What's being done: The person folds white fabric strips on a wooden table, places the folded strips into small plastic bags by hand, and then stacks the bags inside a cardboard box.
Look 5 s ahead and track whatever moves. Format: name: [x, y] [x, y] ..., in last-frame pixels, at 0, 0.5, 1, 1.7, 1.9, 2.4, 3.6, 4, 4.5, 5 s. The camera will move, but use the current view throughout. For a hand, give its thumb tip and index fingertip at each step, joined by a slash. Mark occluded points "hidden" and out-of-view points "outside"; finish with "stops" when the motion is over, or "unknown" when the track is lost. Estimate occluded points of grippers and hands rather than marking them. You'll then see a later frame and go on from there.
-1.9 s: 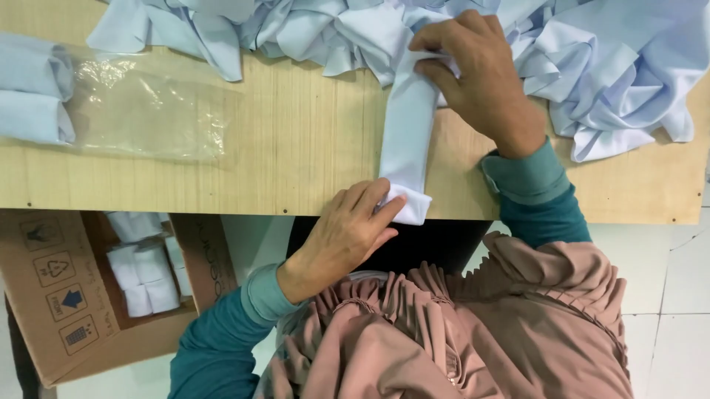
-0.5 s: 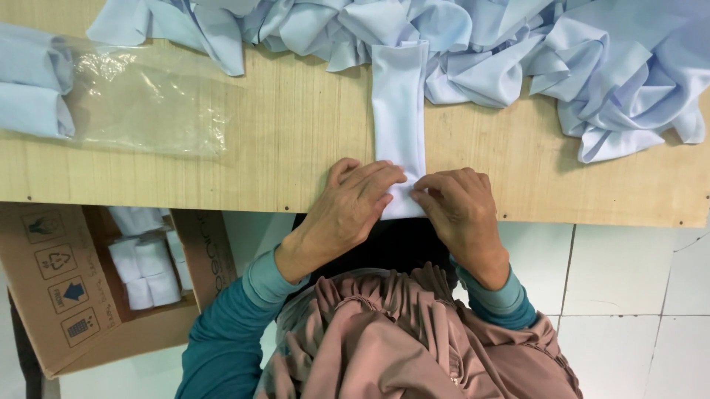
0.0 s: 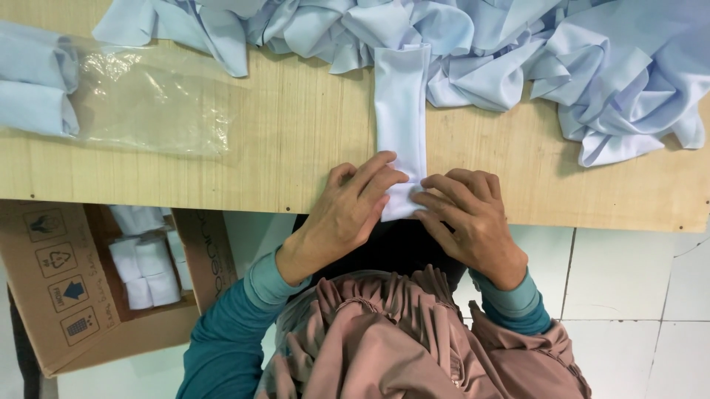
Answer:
white folded fabric strip: [401, 133] [399, 140] [400, 148] [399, 144] [400, 141] [408, 145] [404, 140] [404, 141] [407, 149] [407, 149]
left hand: [387, 196]/[406, 177] [397, 205]/[418, 182] [409, 196]/[425, 161] [393, 188]/[426, 153] [395, 188]/[425, 145] [398, 150]/[431, 109] [397, 156]/[426, 109] [394, 155]/[426, 108] [395, 147]/[425, 102] [392, 141]/[420, 95]
right hand: [416, 208]/[412, 193] [425, 213]/[407, 199] [424, 209]/[419, 191] [413, 185]/[416, 178] [416, 186]/[418, 180] [418, 204]/[415, 176] [417, 157]/[416, 143] [408, 182]/[409, 153] [413, 177]/[410, 159] [418, 156]/[416, 137]

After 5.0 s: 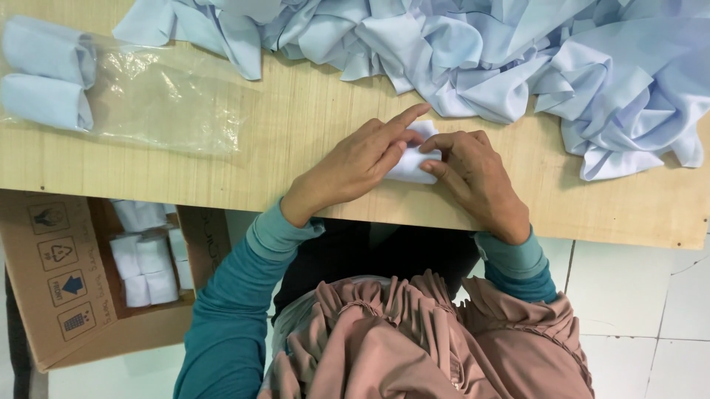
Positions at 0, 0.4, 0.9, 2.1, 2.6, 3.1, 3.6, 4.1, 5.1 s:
white folded fabric strip: [414, 157] [413, 151] [414, 142] [387, 95] [372, 97] [376, 100] [381, 105] [382, 110] [377, 127]
left hand: [400, 149]/[429, 106] [401, 130]/[418, 106] [418, 160]/[425, 141] [379, 113]/[376, 64] [358, 105]/[359, 90] [366, 103]/[366, 95] [372, 112]/[370, 109] [383, 125]/[373, 113] [381, 150]/[373, 118]
right hand: [424, 164]/[423, 146] [421, 153]/[426, 139] [430, 126]/[427, 134] [392, 103]/[386, 49] [379, 115]/[377, 69] [391, 92]/[388, 86] [379, 108]/[381, 84] [378, 122]/[383, 100] [377, 126]/[375, 120]

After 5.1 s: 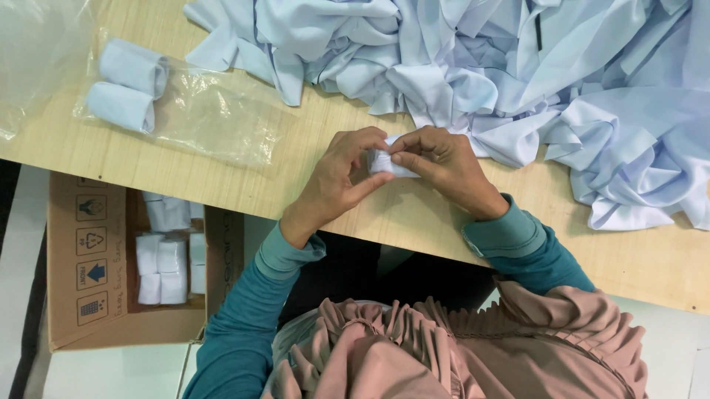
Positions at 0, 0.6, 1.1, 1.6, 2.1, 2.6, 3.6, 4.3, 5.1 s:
white folded fabric strip: [390, 158] [396, 153] [392, 148] [393, 150] [397, 149] [397, 155] [264, 177] [244, 176] [252, 149]
left hand: [393, 178]/[388, 150] [388, 175]/[385, 155] [387, 167]/[380, 152] [391, 172]/[381, 156] [390, 166]/[382, 154] [394, 160]/[391, 137] [253, 195]/[234, 162] [255, 184]/[239, 160] [246, 161]/[235, 161]
right hand: [391, 158]/[390, 152] [389, 173]/[392, 148] [397, 168]/[387, 153] [396, 165]/[397, 153] [401, 156]/[405, 150] [401, 131]/[411, 132] [291, 183]/[285, 157] [268, 179]/[264, 172] [270, 144]/[267, 133]

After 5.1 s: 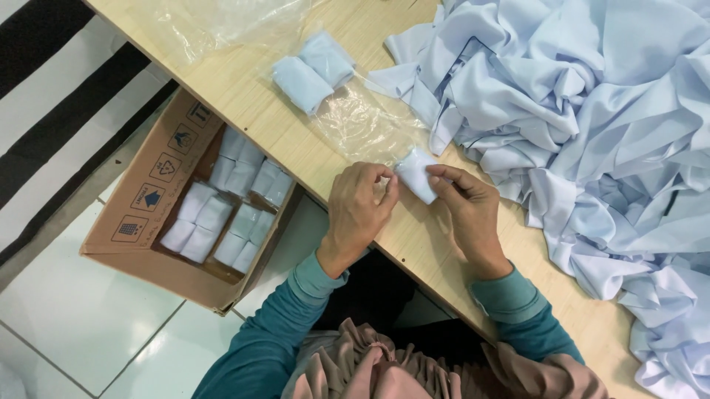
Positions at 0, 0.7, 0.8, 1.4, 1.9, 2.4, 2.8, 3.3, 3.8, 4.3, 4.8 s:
white folded fabric strip: [418, 175] [356, 145] [354, 144] [342, 138] [350, 126] stops
small clear plastic bag with fabric rolls: [346, 106] [365, 130] [364, 132] [357, 130] [348, 117] stops
wide tapered white fabric piece: hidden hidden hidden hidden hidden [701, 227] [695, 225] [695, 290] [630, 349] [625, 369] [590, 334]
left hand: [396, 179]/[389, 175] [421, 196]/[416, 196] [424, 203]/[419, 201] [380, 164]/[372, 122] [385, 144]/[369, 102] [560, 237]/[582, 204] [633, 291]/[680, 275] [613, 234]/[652, 208] [633, 285]/[645, 290] [554, 333]/[553, 327] [558, 291]/[565, 287]
right hand: [428, 177]/[428, 167] [372, 150]/[367, 130] [367, 159]/[364, 133] [369, 159]/[362, 141] [435, 195]/[421, 181] outside outside outside [648, 360]/[648, 328] [690, 394]/[705, 381] [546, 354]/[600, 333]

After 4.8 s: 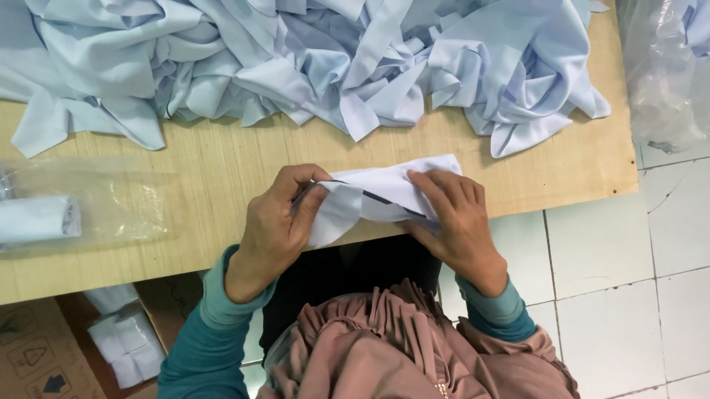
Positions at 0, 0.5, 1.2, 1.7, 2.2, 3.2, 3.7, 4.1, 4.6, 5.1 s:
wide tapered white fabric piece: [383, 194] [368, 202] [340, 135] [346, 126] [321, 140] [301, 171] [310, 179] [320, 181] [318, 157] [318, 157]
long curved white fabric piece: hidden [284, 193] [223, 144] [283, 145] [352, 52] [336, 107] [336, 107] [336, 107] [352, 119] [375, 89]
left hand: [320, 189]/[326, 178] [267, 170]/[264, 167] [197, 62]/[192, 80] [274, 137]/[281, 121] [271, 182]/[271, 170] [238, 247]/[232, 243] [240, 254]/[238, 251] [254, 245]/[249, 237] [297, 114]/[287, 72] [249, 90]/[247, 85]
right hand: [402, 219]/[410, 172] [448, 167]/[442, 159] [443, 101]/[444, 73] [346, 185]/[343, 201] outside [427, 88]/[430, 50] [504, 162]/[500, 157] [502, 132]/[513, 126] [418, 133]/[429, 127] [546, 85]/[542, 80]

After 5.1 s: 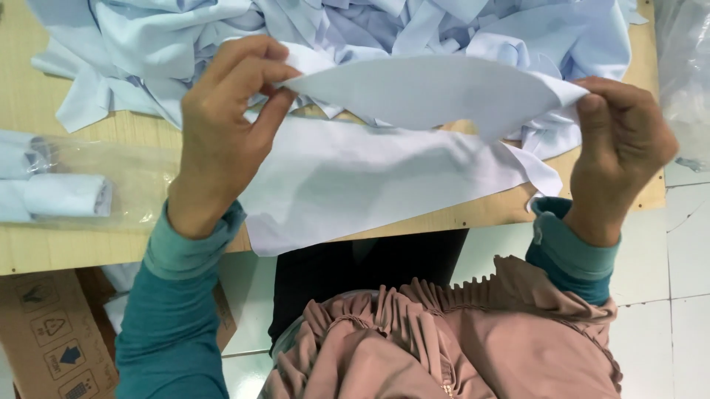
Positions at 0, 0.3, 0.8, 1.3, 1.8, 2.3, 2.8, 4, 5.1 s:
wide tapered white fabric piece: [361, 177] [361, 177] [361, 177] [361, 177] [361, 177] [363, 159] [378, 158] [307, 172] [340, 160]
long curved white fabric piece: [433, 91] [397, 170] [351, 195] [328, 214] [341, 203] [362, 199] [373, 197] [322, 213] [356, 199]
left hand: [292, 85]/[291, 79] [270, 193]/[279, 186] [248, 229]/[254, 220] [250, 252]/[253, 246] [244, 248]/[249, 243] [229, 254]/[255, 236] [269, 237]/[284, 231] [275, 258]/[269, 248] [260, 232]/[261, 230]
right hand: [585, 96]/[579, 91] [499, 208]/[494, 198] [448, 227]/[444, 215] [459, 220]/[455, 210] [494, 206]/[488, 201] [556, 184]/[549, 170] [527, 162]/[522, 140] [470, 203]/[474, 167] [479, 195]/[478, 196]

